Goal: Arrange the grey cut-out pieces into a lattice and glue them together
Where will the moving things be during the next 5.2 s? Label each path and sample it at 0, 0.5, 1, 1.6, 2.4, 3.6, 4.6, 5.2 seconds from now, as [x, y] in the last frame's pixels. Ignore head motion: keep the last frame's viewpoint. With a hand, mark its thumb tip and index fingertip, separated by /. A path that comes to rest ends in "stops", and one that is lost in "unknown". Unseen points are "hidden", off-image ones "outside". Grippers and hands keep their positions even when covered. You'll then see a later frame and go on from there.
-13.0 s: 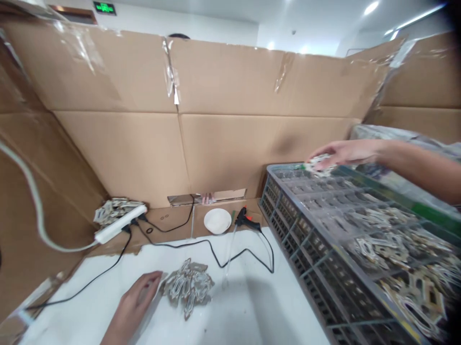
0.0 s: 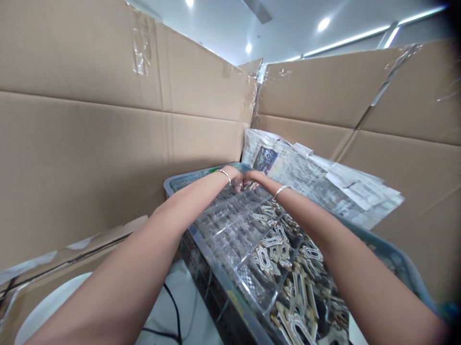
small bunch of grey cut-out pieces: hidden [195, 195] outside hidden hidden hidden hidden hidden

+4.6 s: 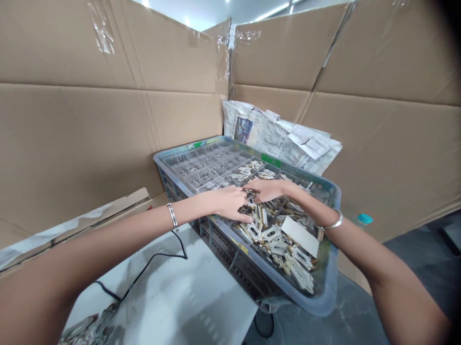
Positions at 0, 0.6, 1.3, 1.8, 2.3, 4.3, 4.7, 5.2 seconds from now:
right hand: [257, 200]/[242, 196] [254, 196]/[242, 194] [258, 198]/[243, 196] [255, 196]/[241, 192] [250, 191]/[240, 189] [253, 185]/[252, 190] [253, 183]/[250, 185] [254, 187]/[251, 184]

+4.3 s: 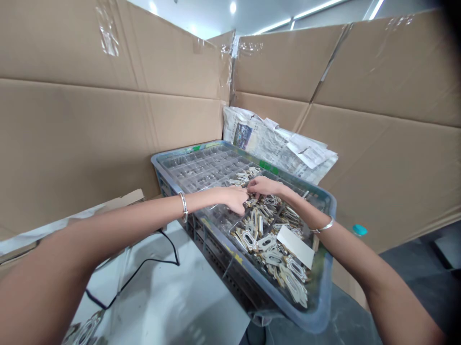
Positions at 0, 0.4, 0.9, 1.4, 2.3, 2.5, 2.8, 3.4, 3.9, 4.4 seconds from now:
bunch of grey cut-out pieces: hidden hidden hidden [247, 204] [245, 200] [246, 195] [240, 203] [241, 206] [242, 206] [3, 324]
bunch of grey cut-out pieces: hidden hidden hidden hidden hidden hidden hidden [251, 177] [253, 177] [226, 176]
right hand: [250, 192]/[249, 197] [250, 189]/[247, 191] [250, 193]/[248, 190] [249, 198]/[250, 196] [252, 198]/[248, 198] [250, 197]/[243, 195] [249, 194]/[246, 191] [251, 186]/[251, 188] [249, 185]/[251, 186] [217, 182]/[221, 177]

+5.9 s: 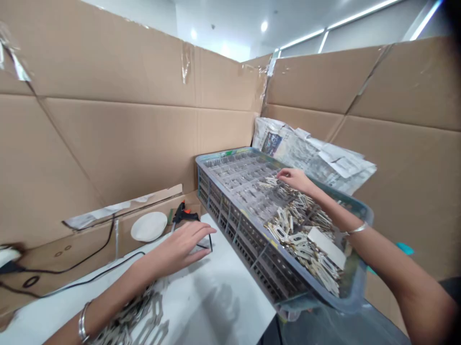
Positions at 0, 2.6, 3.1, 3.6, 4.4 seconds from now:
white rectangular card: [327, 247] [214, 161] [219, 165] [219, 168] [213, 171]
right hand: [280, 178]/[277, 179] [224, 161]/[226, 161] [228, 167]/[228, 163] [227, 166]/[224, 163] unknown

